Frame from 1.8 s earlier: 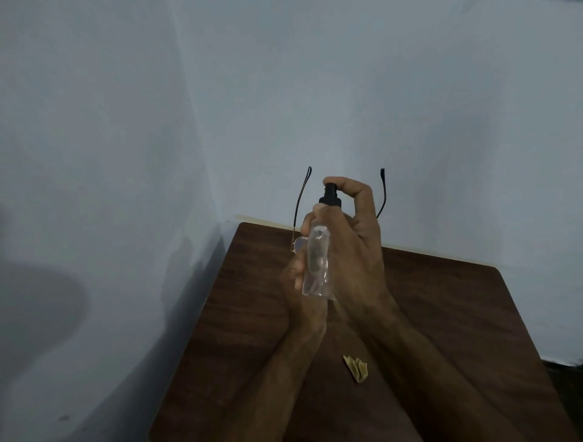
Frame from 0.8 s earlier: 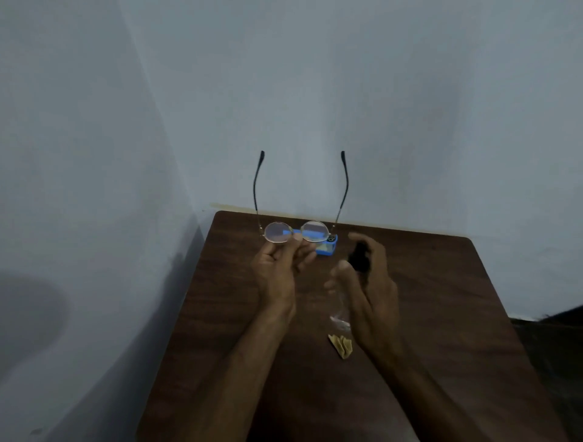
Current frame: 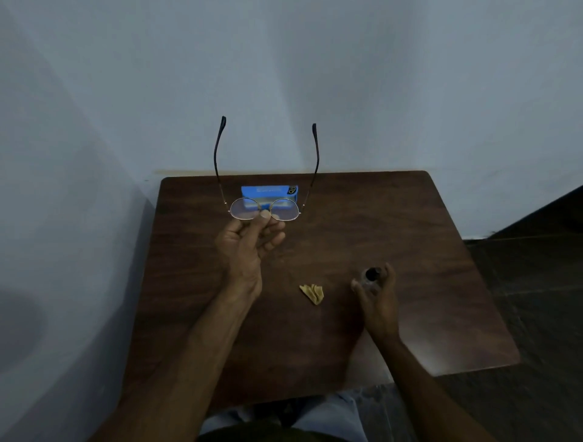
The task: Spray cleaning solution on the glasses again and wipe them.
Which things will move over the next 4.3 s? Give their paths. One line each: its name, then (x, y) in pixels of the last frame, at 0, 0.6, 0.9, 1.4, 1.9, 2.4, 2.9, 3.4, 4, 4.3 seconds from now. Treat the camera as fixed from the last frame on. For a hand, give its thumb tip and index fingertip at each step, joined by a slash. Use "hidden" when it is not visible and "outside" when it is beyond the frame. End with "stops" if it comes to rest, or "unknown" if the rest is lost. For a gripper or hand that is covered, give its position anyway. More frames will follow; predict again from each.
round metal-frame glasses: (264, 209) (272, 219) (262, 218) (271, 218) (275, 217) (273, 213) (275, 217) (273, 212) (270, 221) (264, 221)
clear spray bottle with black nozzle: (370, 280) (359, 275) stops
yellow cleaning cloth: (312, 293) (311, 293) (313, 275) (319, 222) (306, 217) (311, 198) (335, 150) (305, 212) (334, 159) (338, 147)
right hand: (353, 282)/(382, 266) (317, 296)/(320, 304) (326, 277)/(325, 278) (327, 223)/(330, 211) (310, 232)/(311, 212) (316, 211)/(320, 197) (346, 153)/(341, 147) (310, 222)/(313, 213) (343, 162)/(343, 156) (352, 155)/(348, 147)

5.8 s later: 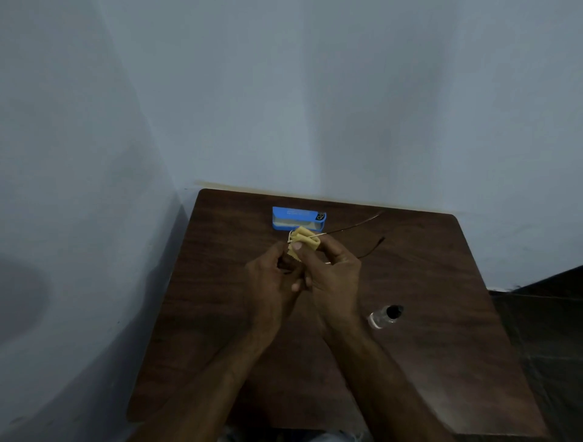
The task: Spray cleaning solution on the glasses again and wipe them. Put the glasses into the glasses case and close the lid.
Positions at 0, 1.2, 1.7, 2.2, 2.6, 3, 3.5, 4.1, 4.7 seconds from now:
yellow cleaning cloth: (303, 242) (301, 239) (320, 211) (360, 222) (340, 313) (339, 329) stops
left hand: (297, 268)/(296, 253) (302, 258)/(301, 261) (301, 258)/(299, 256) (293, 256)/(296, 256) (298, 254)/(300, 254) (303, 256)/(305, 255) (306, 258)/(309, 257) (306, 260)/(310, 258) (307, 264)/(308, 264)
right hand: (297, 247)/(299, 236) (292, 237)/(293, 238) (312, 209)/(310, 205) (361, 221)/(346, 212) (343, 313)/(345, 301) (339, 325)/(339, 326) (356, 245)/(357, 235) (326, 267)/(319, 255) (321, 199)/(304, 172)

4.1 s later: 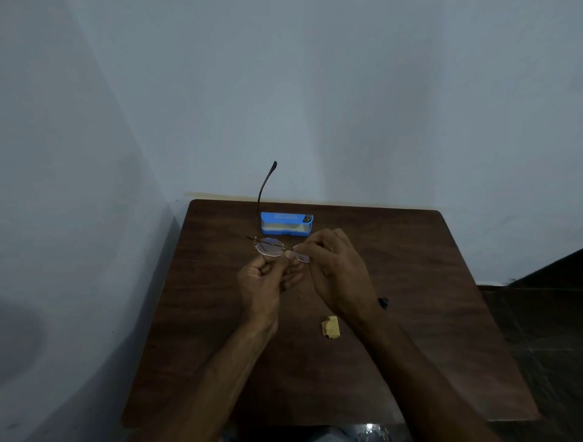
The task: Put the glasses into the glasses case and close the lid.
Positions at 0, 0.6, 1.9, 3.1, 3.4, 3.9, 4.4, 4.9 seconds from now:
round metal-frame glasses: (287, 250) (288, 254) (274, 238) (293, 230) (297, 227) (295, 216) (288, 227) (288, 226)
left hand: (287, 256)/(291, 254) (288, 260)/(290, 260) (274, 242)/(278, 243) (264, 226)/(269, 220) (271, 225)/(278, 211) (270, 232)/(281, 207) (274, 232)/(280, 207) (274, 231)/(280, 214)
right hand: (307, 262)/(298, 250) (295, 197)/(277, 173) (302, 247)/(302, 240) (311, 236)/(311, 234) (314, 232)/(314, 230) (312, 218)/(311, 217) (305, 224)/(305, 226) (303, 225)/(308, 227)

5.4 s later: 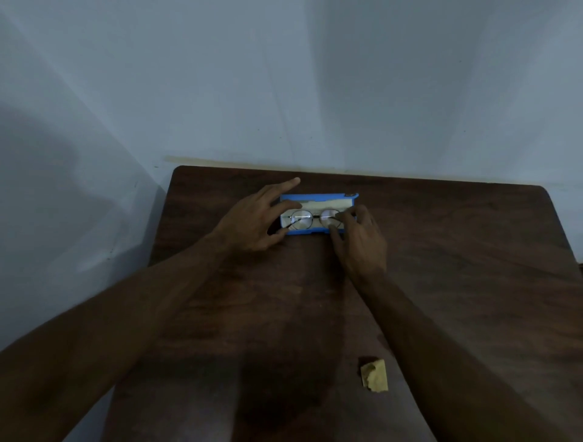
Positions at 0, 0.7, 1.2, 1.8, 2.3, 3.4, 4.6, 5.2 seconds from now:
yellow cleaning cloth: (374, 375) (374, 375) (369, 376) (374, 359) (363, 343) (379, 359) (352, 320) (320, 238)
left hand: (289, 229)/(297, 202) (291, 258)/(293, 230) (343, 368)/(346, 344) (360, 343)/(365, 335) (369, 333)/(375, 336) (351, 354)/(377, 329) (332, 307)/(337, 290) (311, 239)/(308, 226)
right hand: (332, 227)/(340, 218) (347, 264)/(350, 260) (374, 380)/(377, 366) (409, 367)/(406, 362) (378, 389)/(389, 369) (409, 367)/(412, 376) (398, 326)/(379, 323) (336, 239)/(343, 227)

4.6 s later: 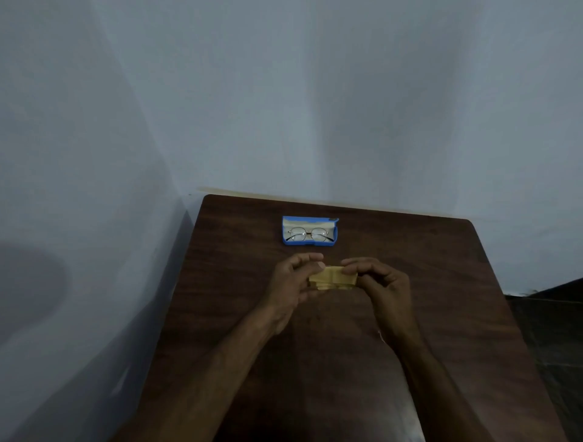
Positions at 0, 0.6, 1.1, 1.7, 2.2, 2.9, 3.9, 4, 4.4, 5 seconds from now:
yellow cleaning cloth: (332, 278) (312, 245) (307, 234) (308, 235) (308, 237) hidden hidden hidden hidden hidden
blue glasses case: (310, 231) (310, 231) (310, 231) (310, 231) (309, 232) (311, 234) (303, 218) stops
left hand: (320, 264)/(323, 258) (306, 244)/(304, 235) (299, 230)/(294, 224) (294, 230)/(295, 230) (288, 216)/(283, 221) (287, 229)/(283, 219) (281, 211)/(274, 208) (282, 211)/(270, 208) (295, 284)/(292, 271) (314, 338)/(313, 319)
right hand: (358, 277)/(347, 273) (323, 246)/(328, 237) (322, 233)/(323, 230) (323, 237)/(329, 234) (334, 217)/(336, 228) (334, 230)/(339, 228) (328, 211)/(328, 213) (329, 210)/(331, 214) (318, 313)/(322, 306) (383, 344)/(404, 336)

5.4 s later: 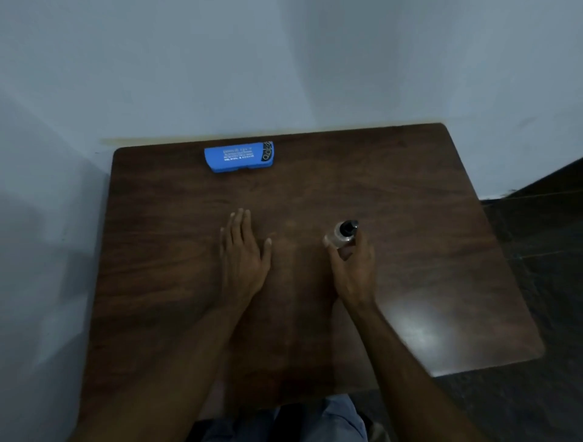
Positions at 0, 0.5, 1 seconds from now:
clear spray bottle with black nozzle: (341, 234) (302, 138) (293, 139)
left hand: (268, 239)/(244, 215) (263, 206)/(232, 188) (263, 207)/(232, 188)
right hand: (327, 241)/(343, 234) (298, 153)/(306, 143) (292, 157)/(299, 141)

